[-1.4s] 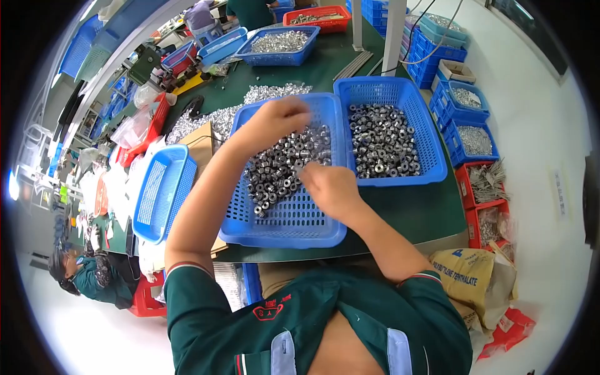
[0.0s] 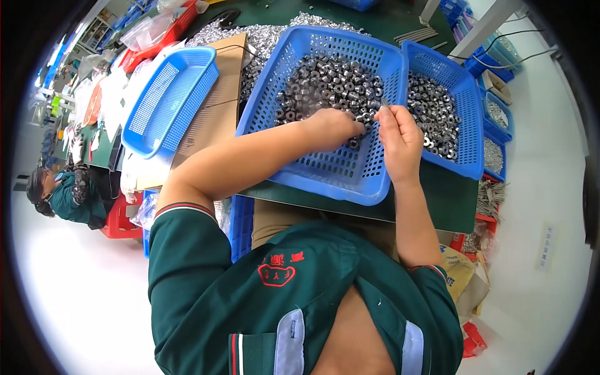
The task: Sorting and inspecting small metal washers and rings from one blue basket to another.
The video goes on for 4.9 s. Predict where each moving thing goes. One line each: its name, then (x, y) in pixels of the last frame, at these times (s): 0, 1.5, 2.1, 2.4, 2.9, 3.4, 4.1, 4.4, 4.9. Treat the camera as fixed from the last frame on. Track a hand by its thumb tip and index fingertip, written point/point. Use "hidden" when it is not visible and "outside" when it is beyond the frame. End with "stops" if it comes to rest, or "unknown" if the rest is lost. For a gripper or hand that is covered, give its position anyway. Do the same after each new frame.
thin metal gauge pin: (383, 103) (368, 116) (366, 114) (378, 109) (373, 111) (364, 117) (377, 106) stops
small bunch of metal rings: hidden (367, 110) (350, 101) (354, 100) (362, 100) (363, 113) (340, 93) (353, 117) (354, 121)
left hand: (346, 137)/(353, 135) (368, 103)/(361, 109) (355, 87)/(356, 96) (351, 149)/(356, 143) (360, 91)/(366, 95) (365, 105)/(361, 109) (352, 81)/(355, 85) (352, 124)/(360, 122) (348, 130)/(357, 123)
right hand: (382, 113)/(377, 116) (367, 119)/(369, 126) (368, 117)/(368, 125) (376, 116)/(374, 123) (374, 118)/(371, 127) (363, 122)/(367, 129) (377, 114)/(372, 128) (383, 114)/(377, 125) (379, 115)/(374, 123)

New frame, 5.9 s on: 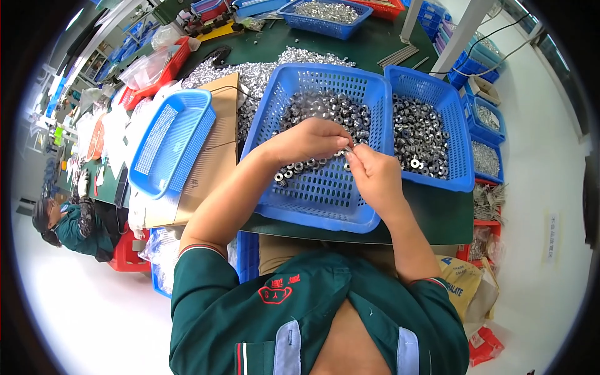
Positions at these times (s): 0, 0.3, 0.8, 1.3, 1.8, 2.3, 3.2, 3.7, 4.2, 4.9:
thin metal gauge pin: (349, 149) (344, 151) (329, 158) (354, 146) (381, 134) (376, 134) (353, 146) (360, 139) (361, 140) (357, 142)
small bunch of metal rings: (346, 146) (342, 147) (414, 102) hidden hidden hidden hidden hidden hidden hidden
left hand: (348, 143)/(353, 146) (342, 144)/(346, 150) (414, 103)/(414, 101) (416, 103)/(423, 98) (353, 172)/(353, 155) (346, 175)/(343, 167) (351, 133)/(350, 136) (356, 132)/(355, 133) (341, 185)/(341, 170) (350, 140)/(355, 131)
right hand: (349, 155)/(358, 163) (346, 155)/(356, 160) (332, 163)/(344, 168) (339, 156)/(344, 159) (380, 140)/(373, 152) (374, 142)/(370, 152) (353, 150)/(361, 159) (359, 144)/(360, 159) (362, 145)/(361, 153) (359, 146)/(359, 154)

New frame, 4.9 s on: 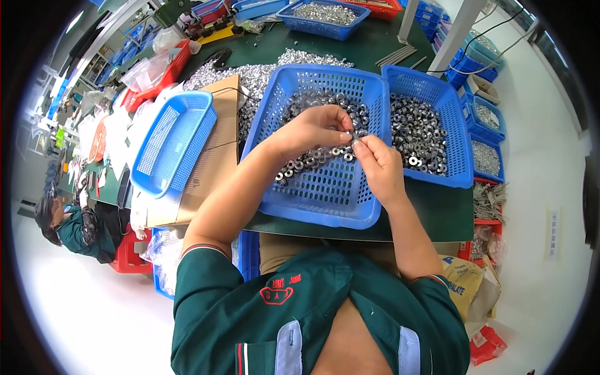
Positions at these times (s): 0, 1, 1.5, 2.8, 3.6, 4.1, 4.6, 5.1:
thin metal gauge pin: (355, 140) (362, 132) (371, 134) (379, 130) (365, 138) (348, 144) (348, 138) (329, 160)
small bunch of metal rings: (354, 135) (360, 130) (354, 152) (346, 128) (349, 140) (348, 139) (349, 135) (414, 100)
left hand: (349, 137)/(353, 128) (355, 126)/(360, 125) (347, 162)/(346, 154) (349, 132)/(351, 132) (350, 140)/(347, 143) (346, 134)/(346, 138) (348, 130)/(351, 131) (415, 111)/(417, 108)
right hand: (358, 143)/(358, 151) (364, 137)/(363, 154) (370, 141)/(364, 152) (379, 137)/(371, 148) (364, 144)/(362, 153) (350, 149)/(356, 156) (350, 142)/(353, 155) (329, 166)/(341, 169)

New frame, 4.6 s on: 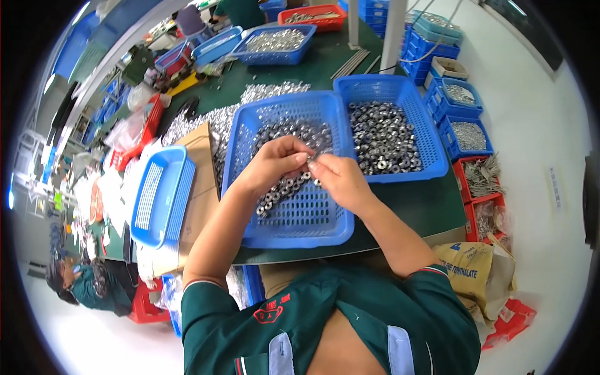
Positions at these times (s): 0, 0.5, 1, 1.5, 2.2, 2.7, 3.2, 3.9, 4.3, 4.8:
thin metal gauge pin: (311, 161) (300, 186) (316, 171) (336, 154) (318, 155) (316, 160) (308, 166) (310, 167) (307, 170) (311, 162)
small bunch of metal rings: (310, 158) (370, 105) hidden hidden hidden hidden hidden hidden hidden hidden
small bunch of metal rings: hidden hidden hidden hidden (312, 148) (313, 156) (307, 161) hidden hidden (298, 165)
left hand: (308, 155)/(312, 154) (374, 116)/(376, 111) (357, 88)/(363, 81) (325, 191)/(326, 181) (302, 140)/(313, 142) (309, 149)/(304, 152) (308, 153)/(306, 162) (286, 173)/(291, 168) (291, 180)/(291, 178) (306, 157)/(311, 159)
right hand: (313, 164)/(320, 176) (301, 191)/(313, 191) (315, 178)/(321, 179) (336, 163)/(333, 172) (320, 161)/(321, 168) (319, 165)/(323, 171) (311, 172)/(321, 177) (310, 169)/(314, 182) (309, 175)/(314, 181) (312, 168)/(314, 177)

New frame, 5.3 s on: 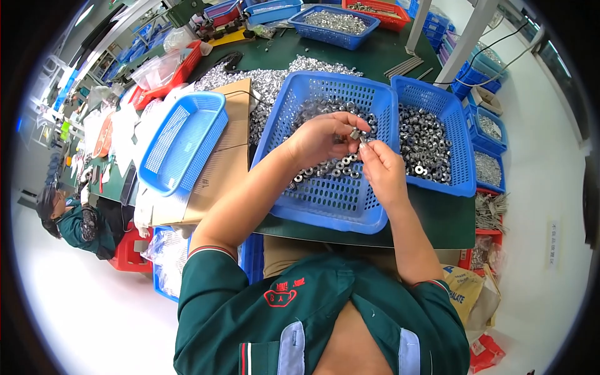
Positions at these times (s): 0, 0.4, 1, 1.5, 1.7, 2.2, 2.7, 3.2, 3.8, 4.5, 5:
thin metal gauge pin: (362, 142) (359, 146) (362, 145) (361, 147) (358, 147) (361, 147) (356, 151) (356, 148) (373, 144) (393, 140) (382, 142)
small bunch of metal rings: (353, 134) (359, 141) (363, 140) (359, 141) (357, 141) (353, 142) (353, 145) (351, 143) (420, 134) hidden hidden
left hand: (350, 129)/(361, 130) (357, 132)/(358, 136) (362, 134)/(357, 137) (331, 178)/(330, 170) (317, 180)/(318, 171) (351, 131)/(353, 142) (353, 135)/(361, 141) (350, 136)/(358, 140) (426, 139)/(424, 138) (358, 112)/(357, 106) (338, 180)/(337, 173)
right hand: (361, 148)/(359, 159) (359, 151)/(355, 159) (361, 150)/(358, 159) (361, 150)/(359, 162) (359, 151)/(358, 163) (362, 152)/(360, 163) (357, 155)/(361, 163) (357, 150)/(355, 166) (320, 193)/(331, 190) (394, 146)/(383, 158) (384, 148)/(376, 160)

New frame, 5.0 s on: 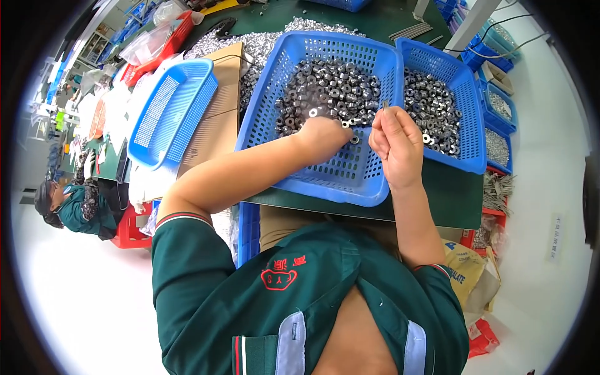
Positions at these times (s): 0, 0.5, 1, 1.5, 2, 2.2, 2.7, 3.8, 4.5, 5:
thin metal gauge pin: (385, 105) (369, 111) (353, 116) (356, 114) (375, 109) (376, 109) (372, 112) (359, 118) stops
small bunch of metal rings: hidden (349, 91) (350, 109) (353, 108) (354, 102) (355, 100) (356, 93) (360, 113) (352, 108) (346, 104)
left hand: (337, 146)/(337, 138) (346, 82)/(346, 87) (349, 104)/(341, 103) (354, 102)/(344, 103) (353, 143)/(354, 135) (352, 146)/(352, 136) (349, 91)/(358, 93) (357, 108)/(360, 113) (343, 142)/(344, 135) (347, 92)/(354, 97)
right hand: (387, 112)/(378, 125) (366, 115)/(360, 128) (353, 122)/(352, 132) (356, 120)/(361, 131) (375, 115)/(368, 127) (374, 116)/(368, 127) (374, 117)/(368, 130) (359, 122)/(364, 133) (367, 120)/(365, 132) (366, 121)/(361, 127)

